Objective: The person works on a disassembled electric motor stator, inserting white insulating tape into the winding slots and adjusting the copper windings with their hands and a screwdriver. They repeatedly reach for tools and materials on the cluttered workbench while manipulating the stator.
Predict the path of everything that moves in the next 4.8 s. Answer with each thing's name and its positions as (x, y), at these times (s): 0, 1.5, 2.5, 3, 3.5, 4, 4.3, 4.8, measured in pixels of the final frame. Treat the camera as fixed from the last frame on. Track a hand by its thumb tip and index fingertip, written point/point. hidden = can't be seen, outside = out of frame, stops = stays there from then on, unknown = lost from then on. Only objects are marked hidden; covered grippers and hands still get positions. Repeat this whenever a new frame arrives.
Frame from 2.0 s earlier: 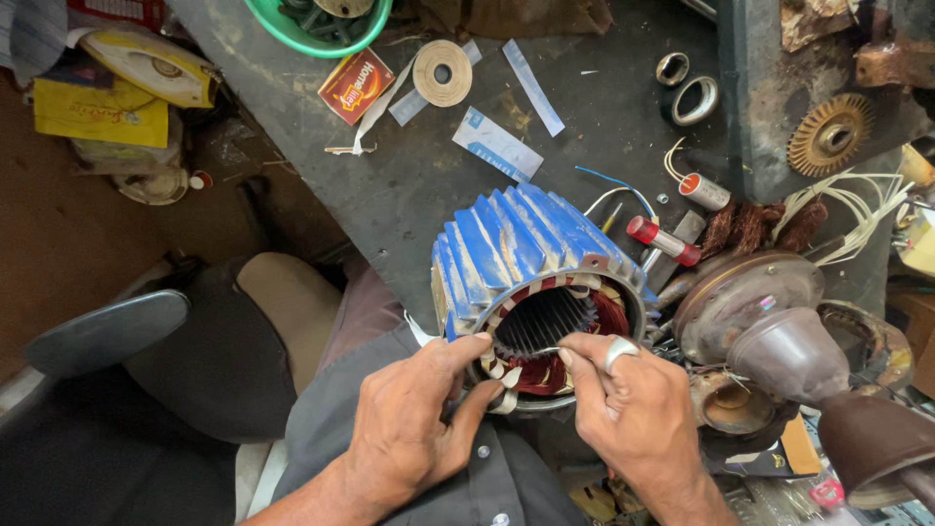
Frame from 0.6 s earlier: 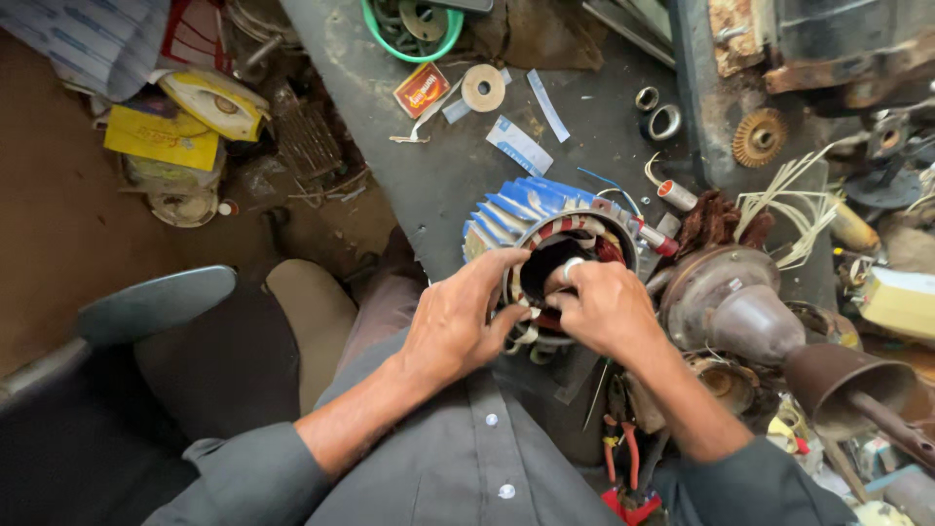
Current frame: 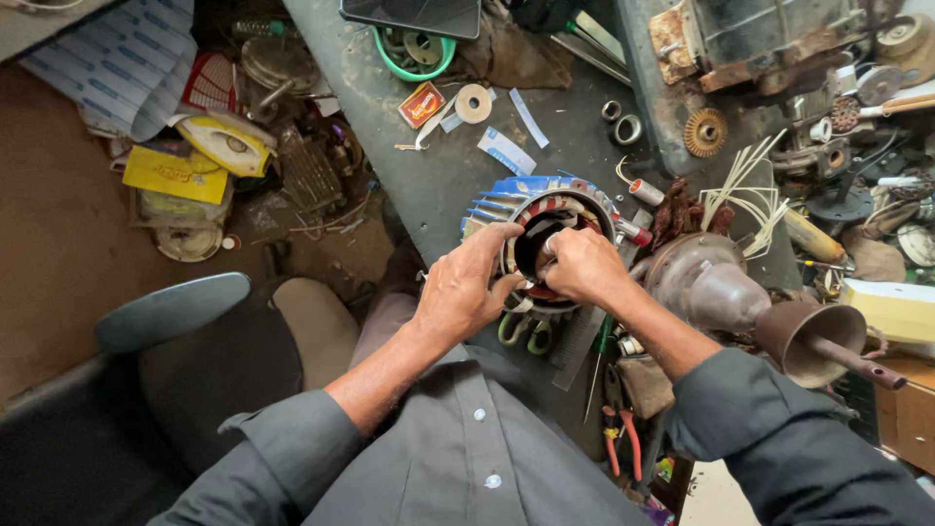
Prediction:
white insulating tape strip: (519, 302) (481, 316) (484, 322) (483, 324) (484, 327) (486, 326) (490, 331) (505, 339)
left hand: (521, 281)/(516, 226) (522, 280)/(524, 229) (523, 285)/(521, 234) (521, 285)/(516, 232) (521, 286)/(515, 235) (520, 287)/(517, 239) (521, 286)/(517, 238) (524, 278)/(518, 252)
right hand: (545, 271)/(539, 266) (543, 268)/(532, 262) (545, 274)/(534, 270) (544, 275)/(537, 269) (555, 288)/(546, 281) (564, 271)/(562, 282) (551, 276)/(551, 267) (568, 257)/(576, 254)

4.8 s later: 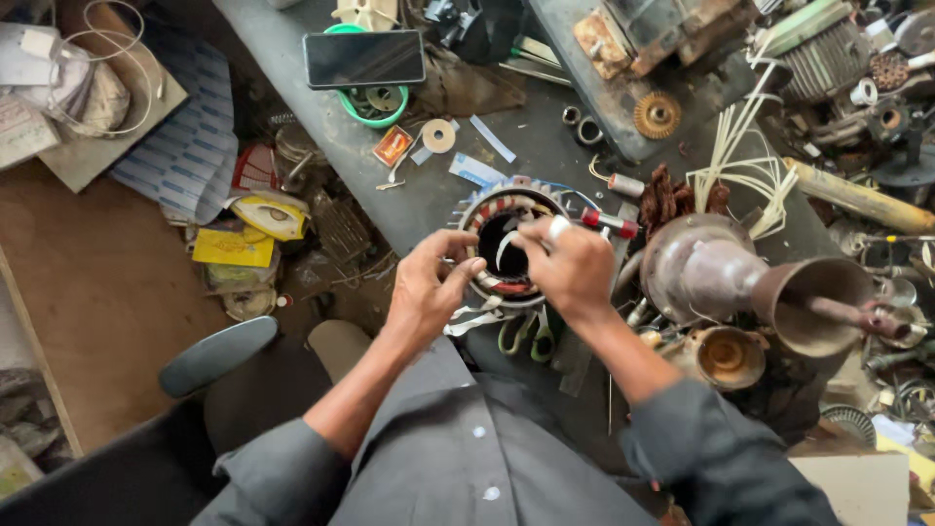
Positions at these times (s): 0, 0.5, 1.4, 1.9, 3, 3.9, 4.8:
white insulating tape strip: (473, 320) (524, 292) (530, 283) (527, 249) (519, 311) (522, 298) (520, 298)
green-handled screwdriver: (609, 387) (609, 387) hidden hidden (621, 197) (584, 177) (565, 166)
left hand: (480, 261)/(472, 240) (489, 285)/(486, 274) (469, 264)/(483, 256) (471, 267)/(483, 259) (477, 306)/(493, 296) stops
right hand: (516, 234)/(524, 230) (513, 307)/(512, 297) (538, 338)/(537, 327) (600, 317)/(603, 321) (614, 233)/(627, 201) (579, 200)/(616, 145) (564, 191)/(594, 123)

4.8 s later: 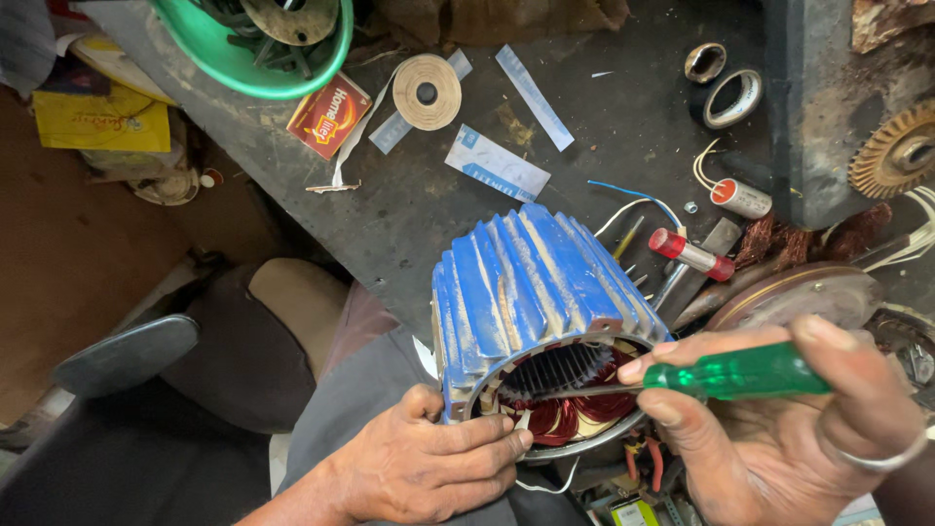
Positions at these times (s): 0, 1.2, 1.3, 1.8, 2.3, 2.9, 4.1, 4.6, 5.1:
white insulating tape strip: (546, 487) hidden hidden (536, 481) (548, 505) (548, 494) (500, 434) (498, 415) (494, 420)
green-handled screwdriver: (701, 378) hidden hidden (544, 357) (702, 381) (688, 336) hidden hidden hidden
left hand: (486, 479)/(506, 466) (473, 474)/(493, 466) (472, 471)/(495, 463) (471, 461)/(499, 452) (476, 478)/(504, 468) (473, 467)/(502, 456) (476, 456)/(478, 431) (425, 400)/(417, 375) (417, 399)/(409, 377)
right hand: (672, 373)/(802, 296) (502, 405)/(418, 359) (472, 380)/(422, 328) (534, 393)/(531, 339) (660, 392)/(799, 350) (659, 371)/(784, 303) (614, 440)/(607, 415) (579, 424)/(560, 390) (561, 407)/(545, 383)

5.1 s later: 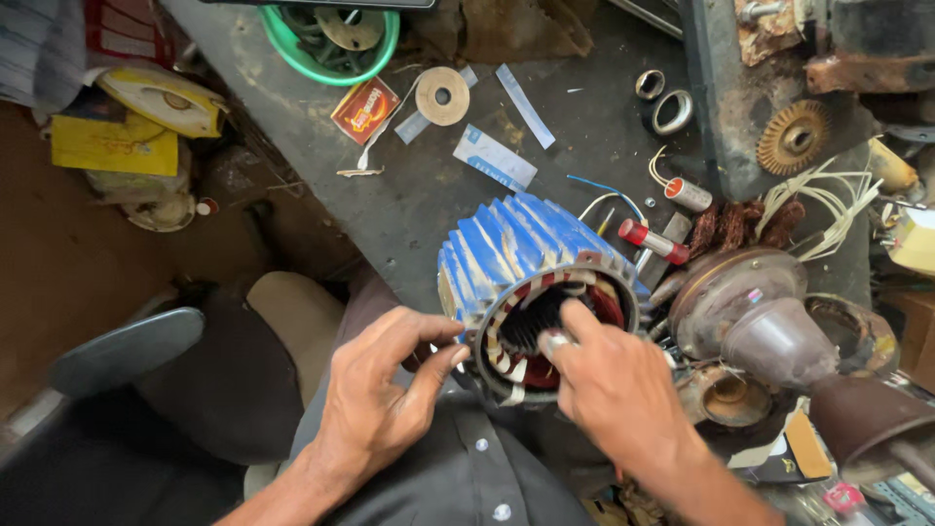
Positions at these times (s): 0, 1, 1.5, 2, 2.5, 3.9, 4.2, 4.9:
white insulating tape strip: (511, 380) (477, 356) (485, 360) (528, 370) (528, 412) (653, 425) (625, 381) (569, 465)
left hand: (456, 348)/(450, 328) (395, 450)/(380, 428) (404, 463)/(393, 443) (570, 424)/(582, 417) (571, 381)/(578, 375) (611, 450)/(629, 436) (608, 465)/(636, 454) (524, 458)/(561, 459)
right hand: (569, 363)/(554, 344) (576, 316)/(557, 308) (570, 308)/(560, 293) (561, 307)/(553, 295) (550, 321)/(543, 305) (697, 396)/(749, 361) (599, 365)/(623, 318) (644, 454)/(659, 429)

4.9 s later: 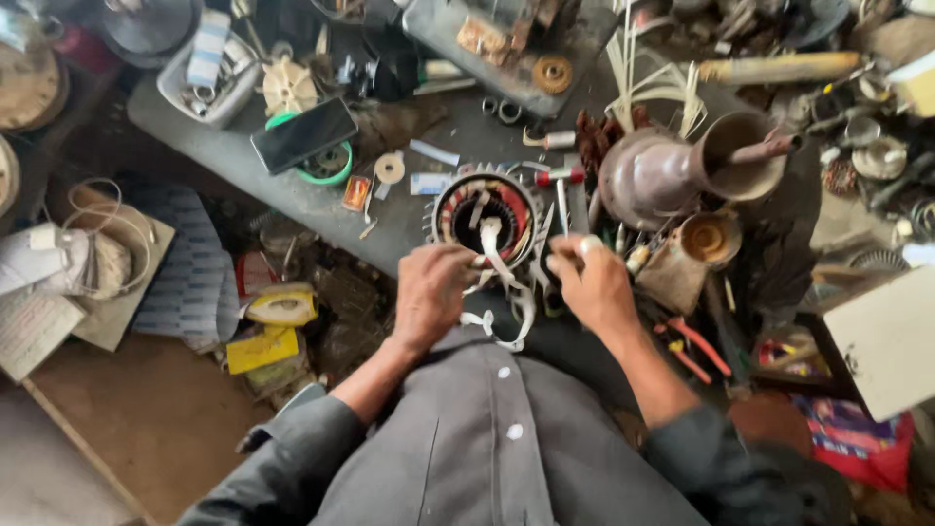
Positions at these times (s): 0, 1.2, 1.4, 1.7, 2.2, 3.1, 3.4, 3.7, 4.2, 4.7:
white insulating tape strip: (507, 278) (500, 265) (498, 274) (502, 282) (510, 273) (509, 259) (498, 258) stops
left hand: (467, 275)/(474, 256) (476, 291)/(484, 256) (485, 293)/(489, 260) (480, 275)/(480, 274) (487, 277)/(486, 269) (494, 283)/(489, 256) (493, 286)/(496, 273) (487, 286)/(492, 278) (499, 293)/(495, 281) (491, 283)/(478, 287)
right hand: (555, 257)/(560, 243) (506, 284)/(499, 275) (508, 279)/(503, 274) (529, 284)/(516, 279) (529, 281)/(520, 283) (530, 298)/(521, 292) (526, 312)/(502, 309) (531, 319)/(496, 318) (520, 277)/(513, 260) (512, 280)/(501, 262)

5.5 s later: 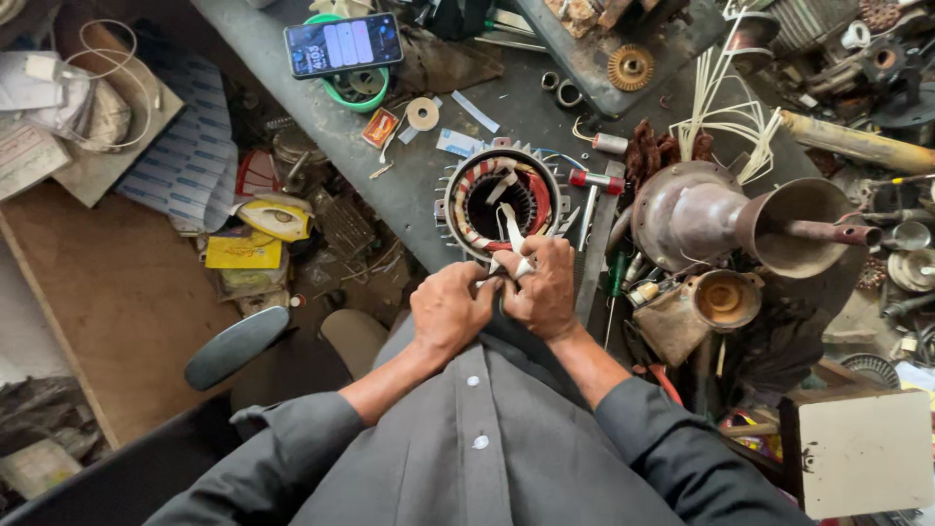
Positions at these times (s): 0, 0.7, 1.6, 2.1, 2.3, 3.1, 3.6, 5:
white insulating tape strip: (507, 256) (496, 262) (490, 277) (498, 272) (500, 271) (499, 271) (498, 259) hidden
left hand: (493, 280)/(480, 278) (471, 277)/(459, 268) (477, 244)/(478, 240) (470, 275)/(475, 231) (470, 272)/(476, 228) (473, 243)/(480, 237) (485, 250)/(493, 230) (412, 197)/(407, 195)
right hand: (502, 278)/(497, 254) (485, 282)/(496, 256) (510, 276)/(503, 267) (514, 272)/(510, 271) (515, 267)/(515, 268) (520, 261)/(509, 264) (506, 240)/(502, 242) (469, 145)/(476, 104)

